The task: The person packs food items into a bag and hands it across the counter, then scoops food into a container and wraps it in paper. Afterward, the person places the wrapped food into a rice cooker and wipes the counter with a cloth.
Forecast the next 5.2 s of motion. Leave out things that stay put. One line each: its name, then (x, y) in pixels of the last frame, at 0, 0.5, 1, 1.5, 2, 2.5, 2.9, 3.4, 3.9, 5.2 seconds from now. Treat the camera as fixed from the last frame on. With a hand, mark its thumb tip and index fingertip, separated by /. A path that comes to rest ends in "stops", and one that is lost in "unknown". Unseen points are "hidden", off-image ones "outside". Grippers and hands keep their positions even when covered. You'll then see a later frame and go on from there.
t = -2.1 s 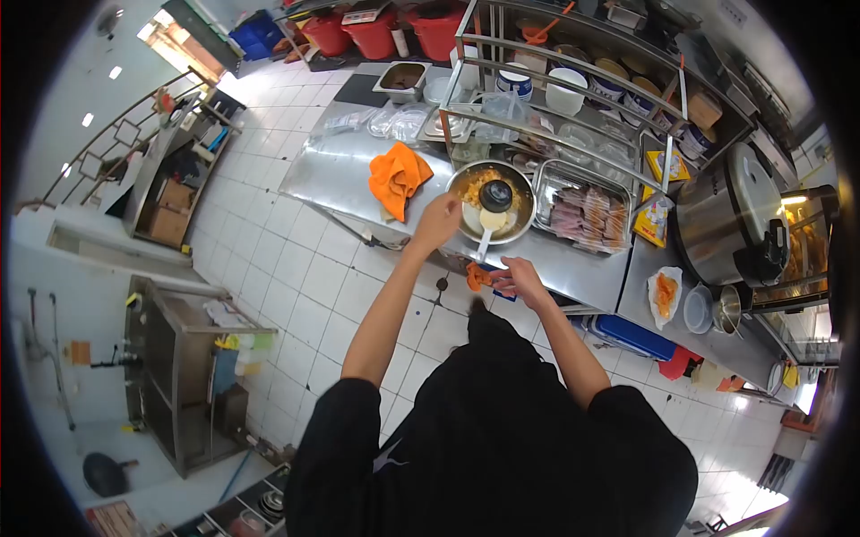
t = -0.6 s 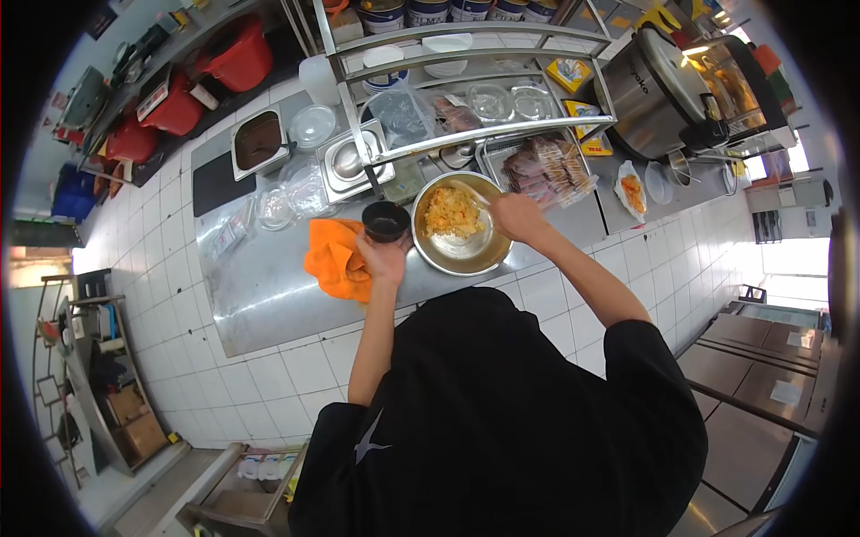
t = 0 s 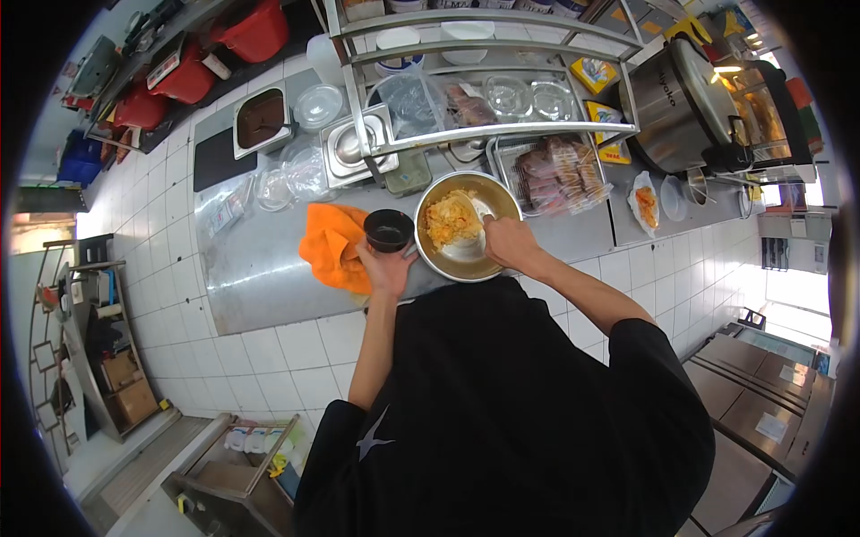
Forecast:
small black cup: (388, 231) (386, 217) (388, 208) (472, 220) (390, 243) (394, 242) (387, 239) stops
white rice paddle: (482, 212) (458, 241) (463, 229) (501, 222) (512, 224) (496, 220) (481, 207) (465, 220) (447, 221) (443, 231)
left hand: (361, 236)/(389, 220) (358, 223)/(383, 208) (361, 207)/(376, 188) (444, 206)/(465, 195) (351, 235)/(382, 222) (373, 223)/(391, 226) (363, 240)/(367, 231) (423, 255)/(429, 258) (417, 245)/(424, 243) (427, 245)/(433, 243)
right hand: (493, 236)/(495, 231) (469, 244)/(471, 248) (481, 235)/(481, 248) (515, 254)/(513, 249) (517, 251)/(520, 253) (499, 236)/(503, 240) (498, 230)/(499, 226) (486, 238)/(480, 226) (482, 241)/(471, 231) (460, 258)/(468, 259)

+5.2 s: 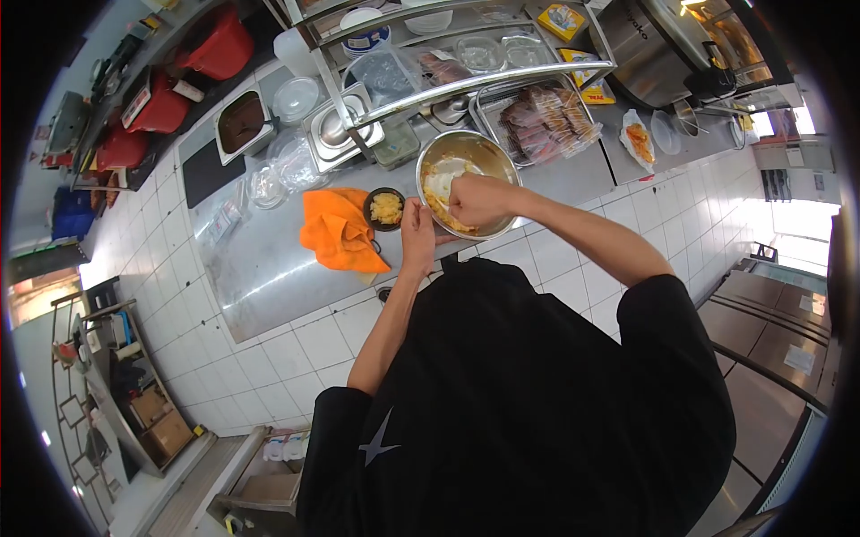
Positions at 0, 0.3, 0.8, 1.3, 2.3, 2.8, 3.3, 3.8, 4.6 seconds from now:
small black cup: (386, 208) (386, 208) (383, 211) (430, 182) (465, 176) (456, 177) (456, 184) (443, 191) (389, 213)
white rice paddle: (439, 188) (454, 193) (471, 181) (492, 160) (491, 172) (485, 179) (464, 187) (453, 195) (458, 160)
left hand: (426, 206)/(432, 204) (417, 205)/(425, 203) (401, 229)/(361, 211) (447, 203)/(400, 158) (475, 202)/(439, 146) (471, 202)/(431, 157) (469, 207)/(437, 162) (458, 214)/(418, 172) (402, 230)/(362, 214)
right hand: (461, 213)/(470, 213) (466, 186)/(469, 189) (494, 186)/(492, 193) (521, 175)/(516, 177) (519, 190)/(514, 200) (507, 198)/(498, 224) (488, 203)/(480, 220) (483, 209)/(489, 216) (484, 193)/(483, 178)

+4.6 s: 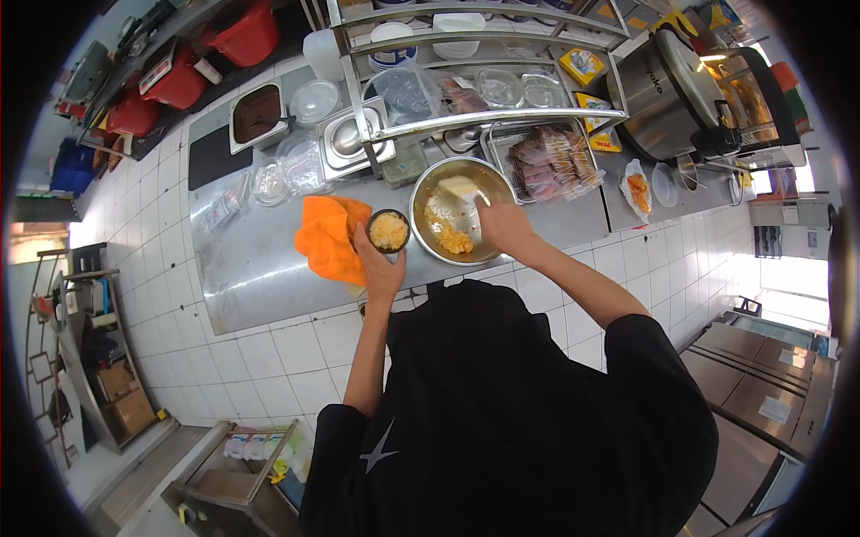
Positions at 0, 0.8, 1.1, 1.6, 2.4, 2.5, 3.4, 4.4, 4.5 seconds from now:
small black cup: (388, 231) (389, 231) (389, 231) (389, 231) (389, 231) (389, 231) (389, 231) (483, 218) (483, 223)
white rice paddle: (464, 189) (453, 230) (480, 207) (469, 238) (460, 242) (445, 237) (457, 221) (499, 222) (499, 227)
steel mixing bowl: (462, 211) (463, 208) (464, 207) (466, 209) (470, 211) (471, 211) (471, 222) stops
left hand: (399, 249)/(362, 228) (421, 242)/(421, 239) (422, 237)/(422, 233) (423, 236)/(424, 232) (429, 241)/(428, 234) (431, 244)/(431, 238) (418, 251)/(418, 241) (492, 239)/(471, 178) (492, 244)/(475, 180)
right hand: (484, 225)/(485, 210) (474, 248)/(475, 238) (494, 238)/(499, 232) (490, 259)/(492, 255) (476, 264)/(483, 262) (459, 262)/(468, 257) (480, 223)/(481, 229) (509, 259)/(514, 244) (504, 267)/(510, 251)

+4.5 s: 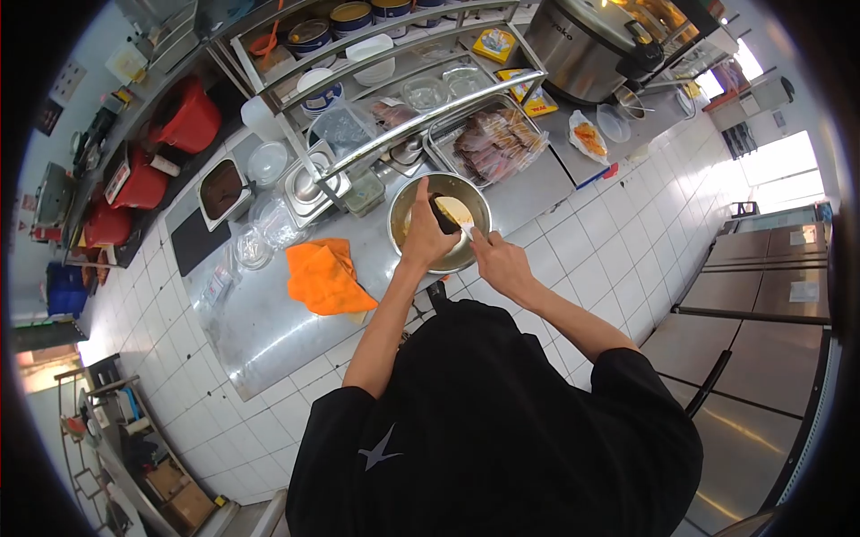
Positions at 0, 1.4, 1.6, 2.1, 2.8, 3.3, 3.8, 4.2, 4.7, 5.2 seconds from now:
small black cup: (445, 216) (414, 224) (412, 233) (371, 254) (372, 253) (372, 253) (372, 253) (372, 253) (372, 253) (409, 221)
white rice paddle: (460, 215) (431, 223) (421, 235) (428, 223) (439, 222) (433, 245) (422, 247) (421, 231) (435, 222) (449, 200)
left hand: (459, 232)/(423, 181) (436, 245)/(393, 209) (429, 251)/(385, 218) (389, 262)/(350, 245) (401, 258)/(407, 255) (408, 259)/(407, 255) (419, 261)/(418, 257) (410, 259)/(412, 255) (388, 268)/(349, 251) (427, 237)/(378, 202)
right hand: (477, 249)/(478, 232) (449, 244)/(459, 249) (442, 248)/(452, 255) (458, 243)/(452, 232) (461, 246)/(459, 236) (470, 262)/(470, 257) (429, 263)/(442, 251) (432, 219)/(439, 216) (462, 222)/(462, 229) (479, 221)/(475, 210)

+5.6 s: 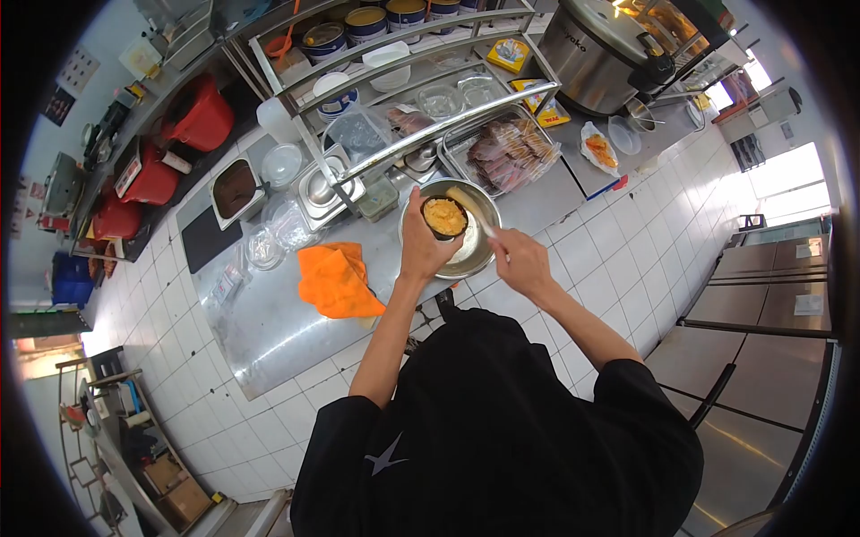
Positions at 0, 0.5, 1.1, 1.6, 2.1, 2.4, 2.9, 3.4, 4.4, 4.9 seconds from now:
small black cup: (443, 217) (437, 228) (278, 331) (290, 302) (290, 302) (290, 302) (290, 302) (290, 302) (285, 328) (292, 328)
white rice paddle: (470, 208) (459, 218) (447, 224) stops
white wrapping paper sheet: hidden hidden hidden hidden hidden (315, 265) (311, 243) (291, 268) (229, 353) (166, 337)
left hand: (463, 235)/(416, 190) (455, 243)/(410, 207) (297, 335)/(252, 336) (347, 436)/(340, 430) (434, 416)/(433, 412) (436, 409)/(436, 408) (388, 408)/(385, 406) (375, 397)/(373, 395) (217, 375)/(208, 371) (189, 359)/(186, 351)
right hand: (495, 240)/(496, 231) (492, 233)/(489, 242) (451, 331)/(448, 320) (414, 343)/(410, 338) (428, 272)/(427, 268) (395, 260)/(397, 257) (333, 227)/(339, 223) (353, 275)/(352, 269) (277, 346)/(263, 308) (272, 357)/(269, 316)

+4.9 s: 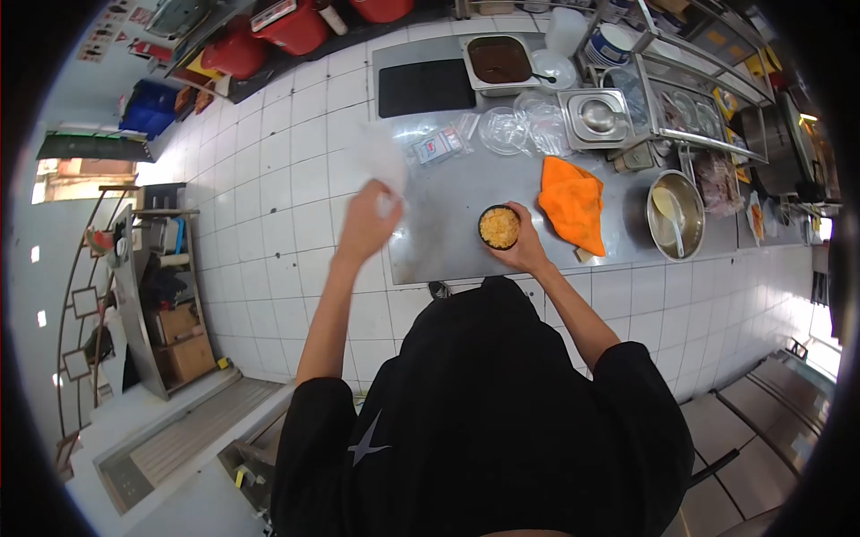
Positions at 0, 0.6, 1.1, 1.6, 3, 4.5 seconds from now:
small black cup: (500, 227) (540, 254) (478, 213) (451, 222) (448, 218) (463, 224)
white wrapping paper sheet: (380, 164) (447, 217) (438, 222) (438, 222) (442, 226) (446, 221)
left hand: (398, 207)/(396, 194) (461, 276)/(474, 250) (452, 277)/(453, 251) (436, 274)/(439, 263) (426, 257)/(423, 255) (414, 248)/(409, 252)
right hand: (489, 248)/(511, 204) (519, 278)/(559, 236) (464, 218)/(468, 200) (441, 242)/(440, 207) (444, 240)/(443, 206) (455, 245)/(454, 211)

